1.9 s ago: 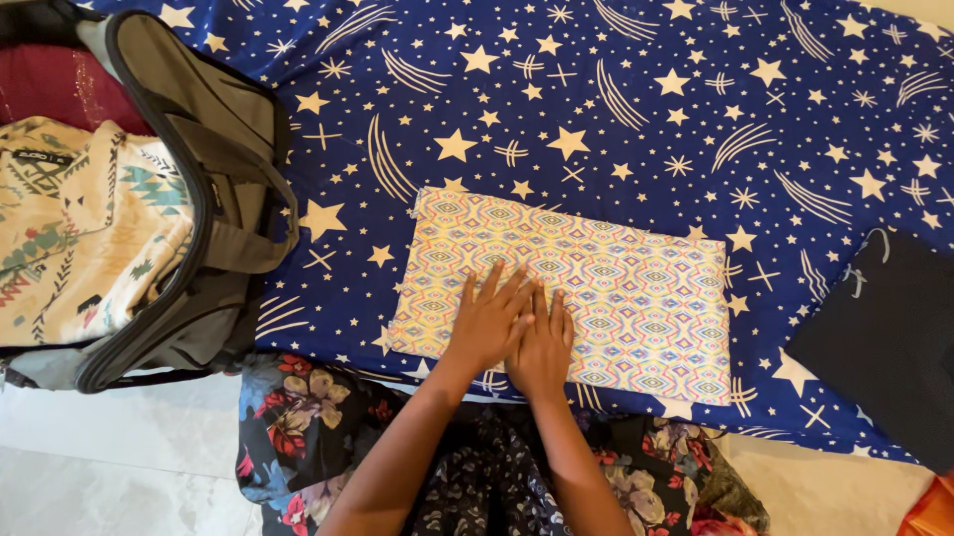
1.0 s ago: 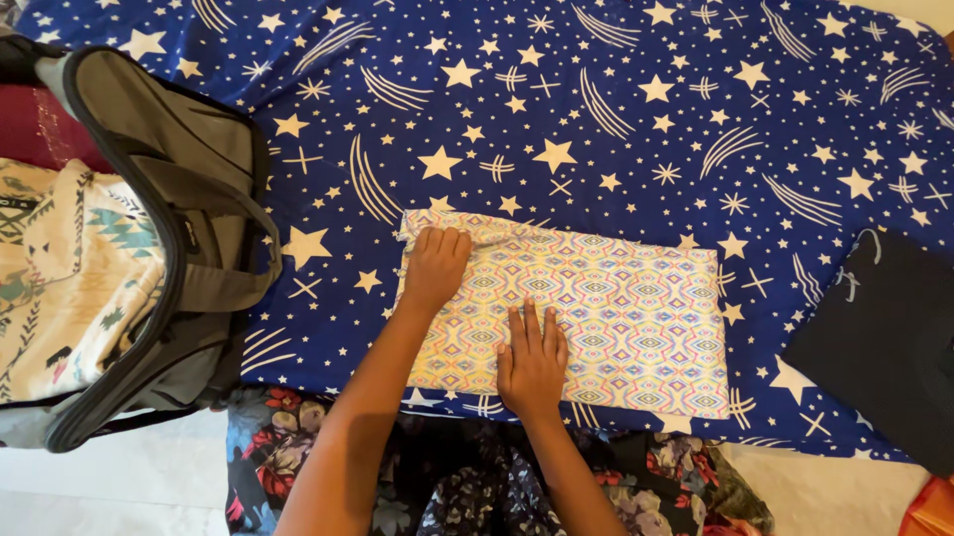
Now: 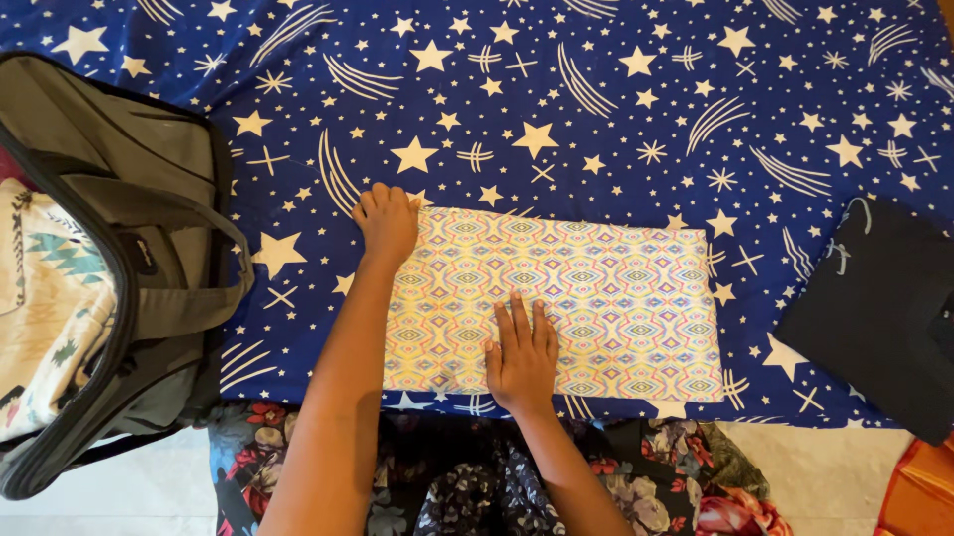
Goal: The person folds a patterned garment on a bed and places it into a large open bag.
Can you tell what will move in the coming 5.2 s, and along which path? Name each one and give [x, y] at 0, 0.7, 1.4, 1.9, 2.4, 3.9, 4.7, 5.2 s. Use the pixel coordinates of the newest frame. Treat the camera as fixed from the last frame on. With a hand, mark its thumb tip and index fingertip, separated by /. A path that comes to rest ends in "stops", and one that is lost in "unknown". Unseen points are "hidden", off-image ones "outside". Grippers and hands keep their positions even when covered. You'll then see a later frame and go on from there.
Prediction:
yellow and white patterned garment: [549, 304] [549, 304] [549, 304] [549, 304] [549, 304] [549, 304] [536, 298] [513, 306]
left hand: [417, 202]/[401, 199] [528, 266]/[508, 228] [518, 267]/[514, 225] [525, 267]/[514, 229] [528, 267]/[517, 229] [520, 266]/[507, 226] [551, 266]/[533, 225] [546, 265]/[532, 225]
right hand: [493, 341]/[500, 304] [491, 341]/[506, 304] [525, 285]/[528, 276] [607, 246]/[649, 232] [684, 249]/[705, 232] [704, 363]/[719, 345] [689, 373]/[710, 359] [632, 339]/[645, 328]

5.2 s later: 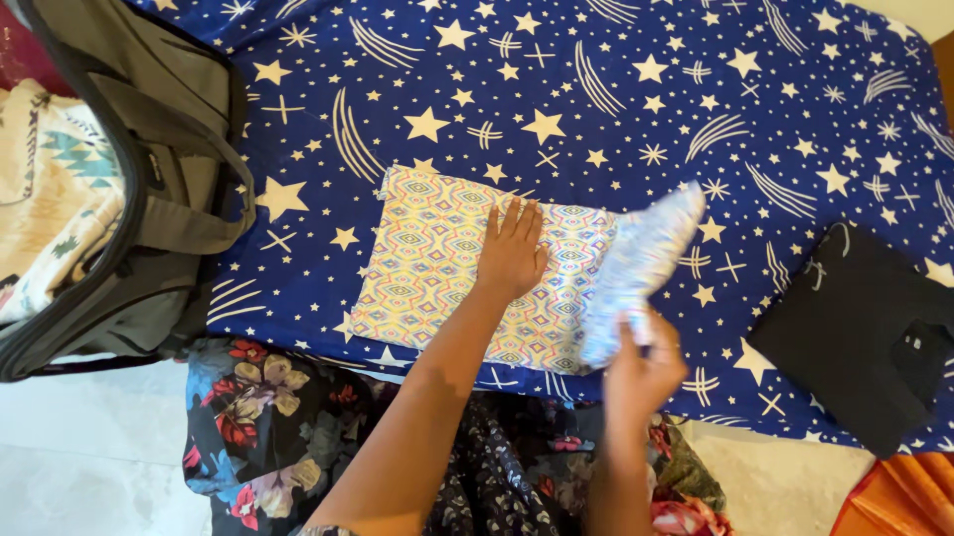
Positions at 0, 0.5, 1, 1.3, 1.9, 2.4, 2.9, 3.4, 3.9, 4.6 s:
yellow and white patterned garment: [514, 272] [460, 262] [456, 266] [456, 264] [453, 267] [455, 268] [456, 273] [457, 266] [450, 258] [445, 251]
left hand: [545, 249]/[537, 209] [520, 285]/[518, 244] [505, 278]/[503, 238] [494, 266]/[490, 227] [489, 268]/[485, 229] [489, 271]/[487, 233] [459, 333]/[462, 293] [389, 332]/[382, 276] [381, 303]/[402, 283] [360, 305]/[377, 270]
right hand: [624, 318]/[637, 310] [495, 364]/[506, 332] [555, 331]/[581, 305] [555, 332]/[583, 307] [556, 335]/[584, 308] [558, 336]/[586, 309] [559, 335]/[587, 310] [550, 346]/[566, 316] [498, 357]/[542, 314] [506, 359]/[517, 321]

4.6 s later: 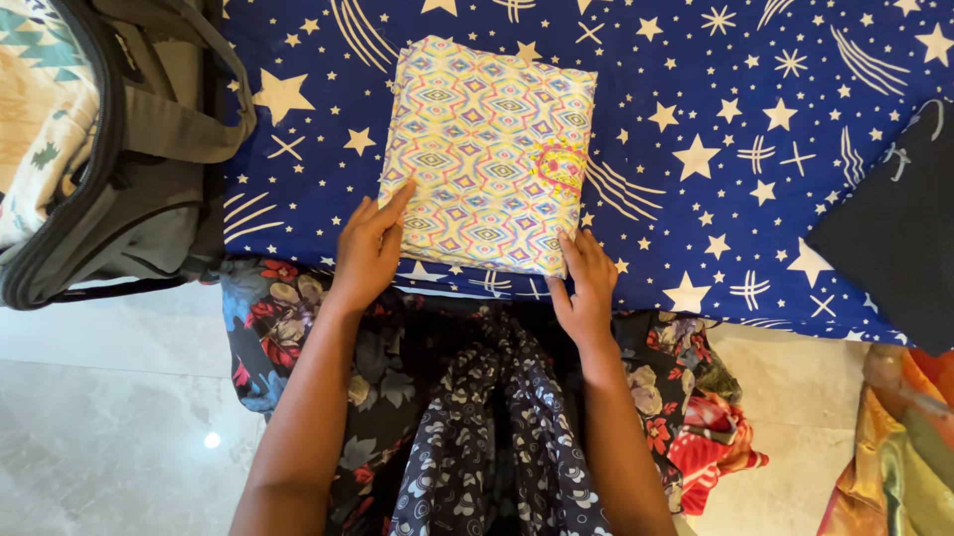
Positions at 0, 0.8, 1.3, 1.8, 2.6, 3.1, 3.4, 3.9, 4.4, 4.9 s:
left hand: [396, 221]/[413, 180] [397, 228]/[410, 186] [393, 230]/[410, 187] [395, 228]/[398, 192] [396, 257]/[401, 246] [381, 259]/[392, 249] [396, 255]/[403, 232] [531, 284]/[546, 235] stops
right hand: [549, 276]/[564, 235] [556, 260]/[576, 229] [559, 257]/[552, 227] [562, 262]/[549, 224] [564, 258]/[553, 224] [562, 261]/[547, 227] [562, 266]/[546, 226] [553, 271]/[541, 241] [526, 193]/[542, 150] [507, 156]/[528, 107]

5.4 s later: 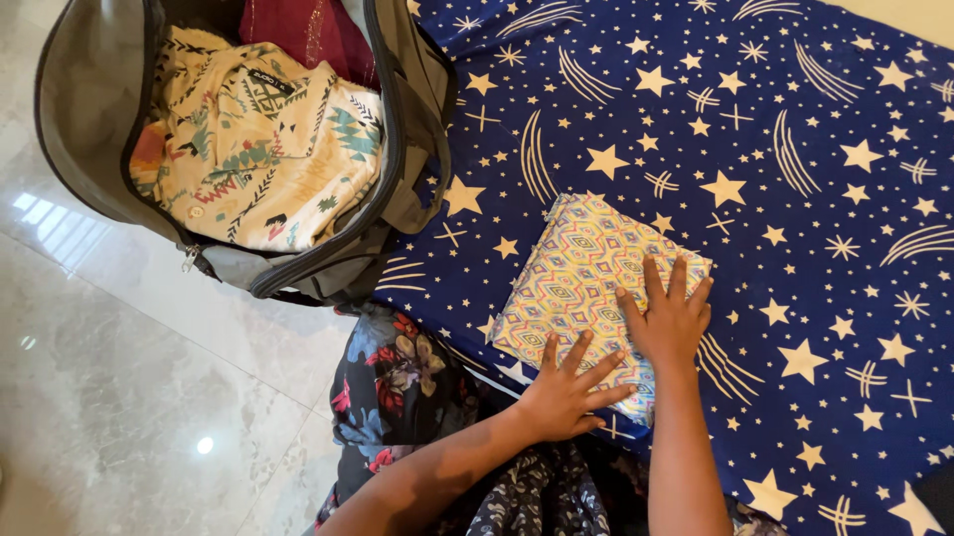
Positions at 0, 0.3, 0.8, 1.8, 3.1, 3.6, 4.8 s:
yellow and white patterned garment: [601, 304] [601, 304] [601, 304] [601, 304] [601, 304] [594, 309] [660, 285]
left hand: [598, 423]/[635, 387] [598, 429]/[633, 392] [598, 437]/[634, 398] [591, 416]/[610, 380] [563, 424]/[596, 394] [568, 408]/[610, 398] [520, 337]/[515, 305]
right hand: [617, 292]/[648, 259] [617, 287]/[650, 252] [619, 275]/[651, 244] [557, 264]/[584, 225] [581, 259]/[629, 228] [677, 336]/[655, 322] [630, 379]/[597, 312]

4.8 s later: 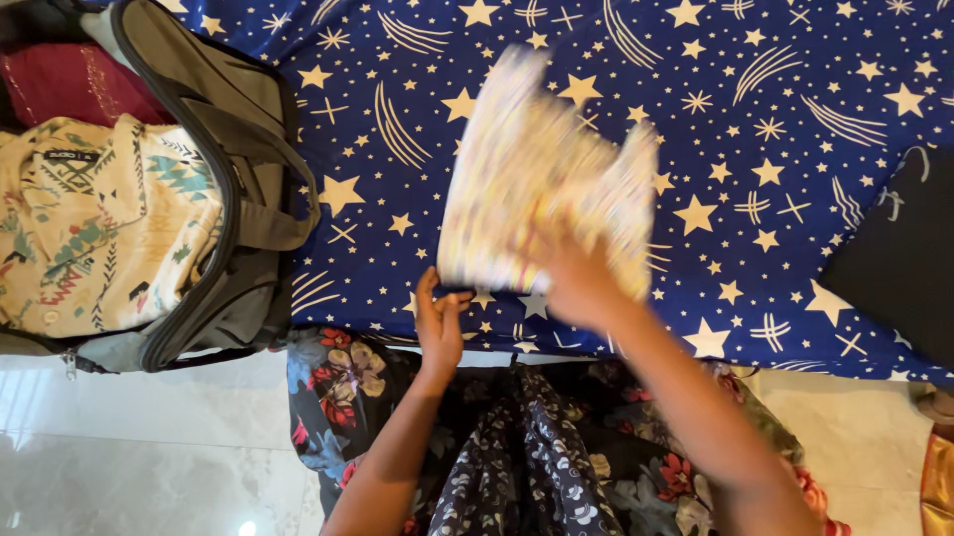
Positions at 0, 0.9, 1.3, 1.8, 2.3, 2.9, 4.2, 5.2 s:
yellow and white patterned garment: [546, 194] [529, 237] [534, 232] [533, 236] [535, 229] [531, 232] [544, 231] [531, 239]
left hand: [450, 296]/[435, 269] [439, 280]/[426, 266] [438, 276]/[433, 271] [448, 231]/[448, 219] [480, 164]/[457, 153] [469, 158]/[475, 160] [540, 234]/[530, 194] [582, 281]/[572, 240]
right hand: [558, 288]/[504, 243] [593, 310]/[625, 290] [600, 307]/[614, 292] [609, 259]/[610, 249] [614, 241]/[615, 226] [613, 241]/[613, 226] [622, 250]/[626, 204] [615, 241]/[633, 210]

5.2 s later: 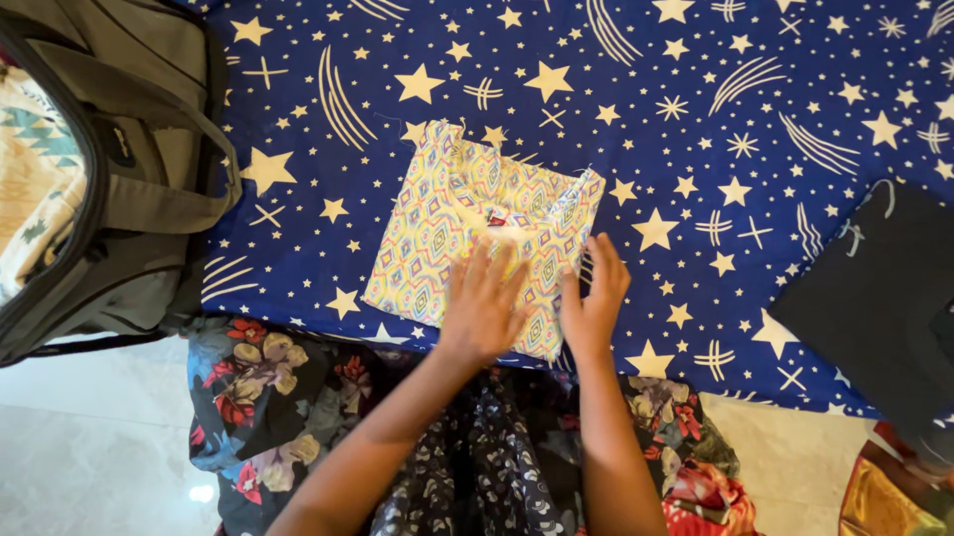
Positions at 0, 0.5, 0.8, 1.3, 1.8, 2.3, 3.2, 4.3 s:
left hand: [528, 307]/[524, 261] [534, 342]/[534, 298] [533, 344]/[538, 302] [460, 370]/[468, 331] [455, 363]/[458, 318] [462, 373]/[464, 322] [469, 365]/[463, 317] [457, 360]/[458, 315]
right hand: [570, 268]/[593, 238] [526, 252]/[564, 223] [539, 224]/[580, 197] [559, 201]/[592, 185] [417, 286]/[432, 243] [381, 227]/[413, 189] [389, 177]/[428, 144] [443, 302]/[459, 260]

